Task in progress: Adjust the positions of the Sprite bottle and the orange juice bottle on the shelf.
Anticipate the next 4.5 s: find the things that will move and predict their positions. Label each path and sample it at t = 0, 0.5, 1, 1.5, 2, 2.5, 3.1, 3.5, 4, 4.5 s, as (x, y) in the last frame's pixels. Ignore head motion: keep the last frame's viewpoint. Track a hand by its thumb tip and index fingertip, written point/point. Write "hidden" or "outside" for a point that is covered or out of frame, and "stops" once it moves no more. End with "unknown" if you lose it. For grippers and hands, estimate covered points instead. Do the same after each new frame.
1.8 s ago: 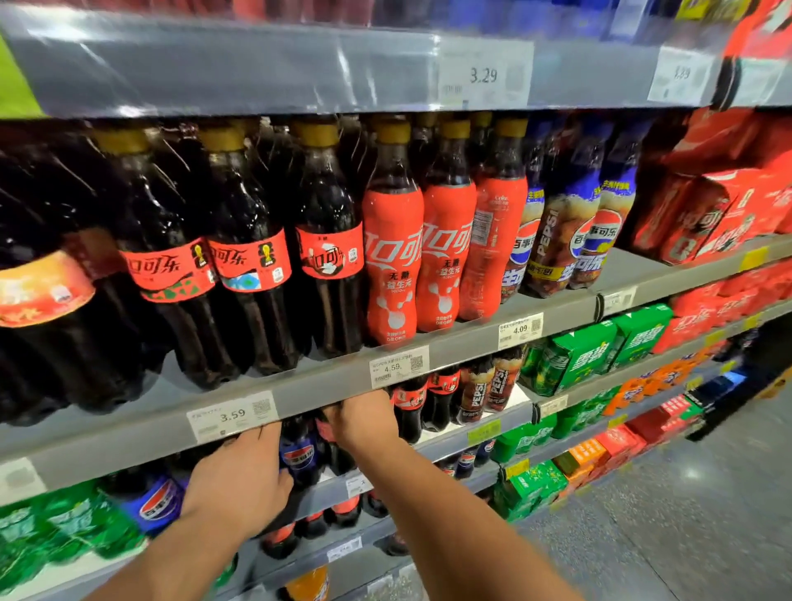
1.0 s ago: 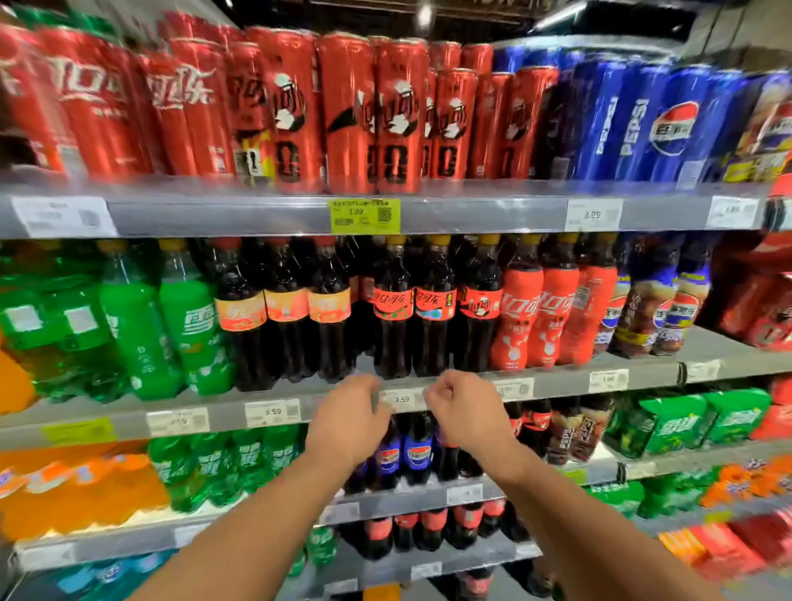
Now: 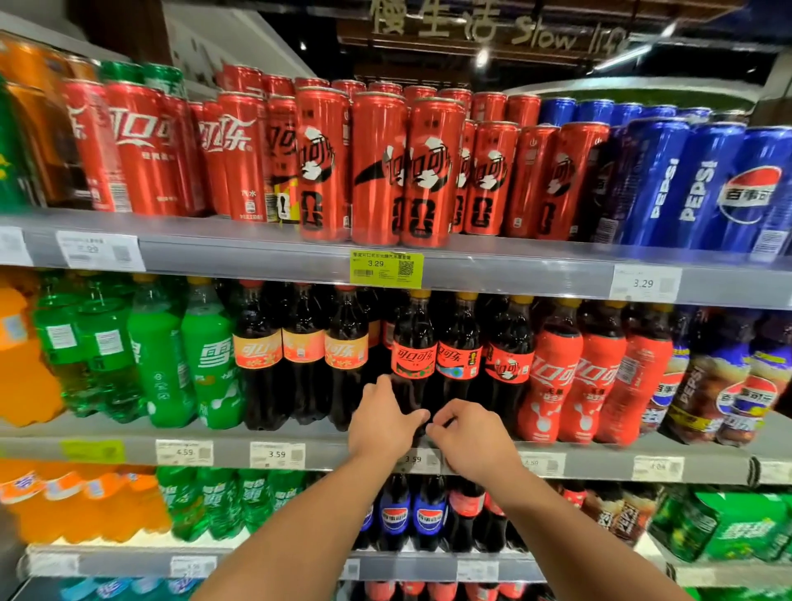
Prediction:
clear green Sprite bottle: (68, 347) (68, 347) (68, 347) (68, 347) (69, 361) (56, 370) (58, 362) (49, 356) (65, 360) (64, 345)
left hand: (424, 408)/(390, 384) (296, 429)/(282, 401) (19, 448)/(18, 429) outside (58, 296)/(44, 304) (37, 287)/(32, 297) (39, 291)/(27, 294) (23, 292)/(12, 296) (41, 292)/(35, 292) outside
right hand: (429, 424)/(434, 428) (320, 432)/(322, 445) (160, 458)/(158, 481) (57, 348)/(62, 358) (55, 313)/(109, 290) (54, 316)/(114, 290) (66, 296)/(116, 310) (65, 299)/(102, 310) (87, 300)/(94, 313) (80, 305)/(121, 292)

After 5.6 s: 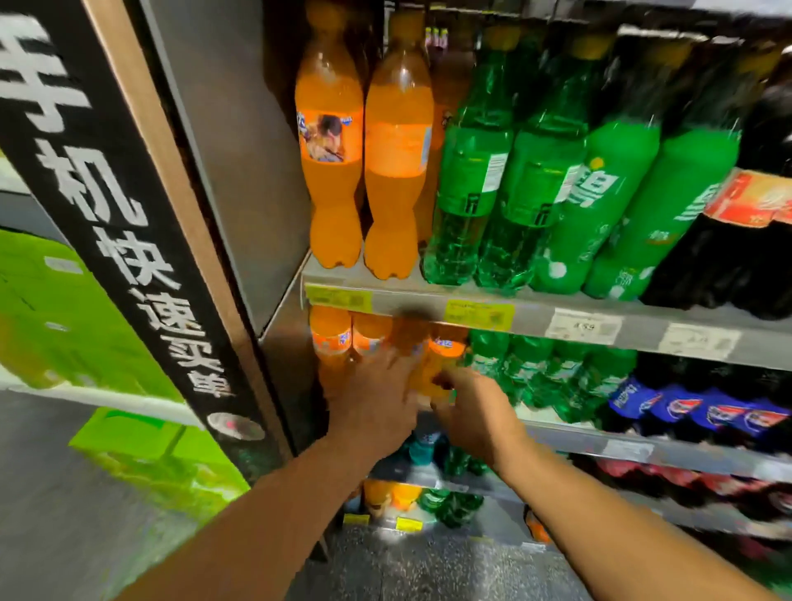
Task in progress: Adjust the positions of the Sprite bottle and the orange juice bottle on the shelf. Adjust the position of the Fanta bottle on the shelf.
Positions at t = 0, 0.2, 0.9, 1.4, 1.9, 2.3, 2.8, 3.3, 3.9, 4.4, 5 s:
orange Fanta bottle: (443, 357) (443, 357) (440, 365) (441, 366) (451, 339) stops
blue Fanta bottle: (424, 446) (424, 446) (424, 446) (424, 446) (424, 446) (424, 446) (427, 440) (420, 439) (419, 444) (415, 437) (431, 428)
left hand: (413, 388)/(419, 356) (421, 403)/(419, 347) (421, 382)/(415, 326) (415, 389)/(407, 338) (394, 452)/(395, 420) (391, 486)/(387, 459) (410, 422)/(390, 428) (398, 420)/(397, 427) (408, 416)/(390, 428) (410, 417)/(390, 415) (408, 417)/(387, 431)
right hand: (435, 399)/(428, 391) (457, 359)/(463, 352) (465, 329)/(465, 346) (443, 342)/(450, 350) (433, 468)/(435, 460) (436, 478)/(447, 460) (421, 439)/(435, 438) (429, 433)/(435, 435) (410, 451)/(421, 448) (406, 426)/(413, 435) (413, 453)/(425, 442)

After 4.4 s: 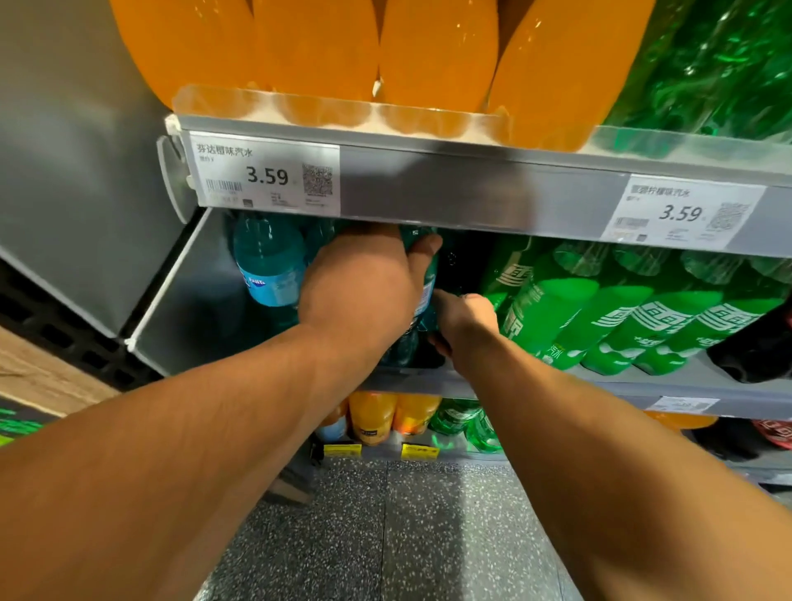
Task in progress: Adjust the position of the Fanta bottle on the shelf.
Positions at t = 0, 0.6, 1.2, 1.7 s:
blue Fanta bottle: (436, 310) (471, 284) (468, 291) (466, 298)
left hand: (439, 230)/(389, 239) (435, 232)/(384, 270) (434, 232)/(379, 268) (430, 238)/(372, 262)
right hand: (418, 290)/(431, 308) (436, 334)/(458, 316) (431, 346)/(462, 321) (437, 361)/(463, 326)

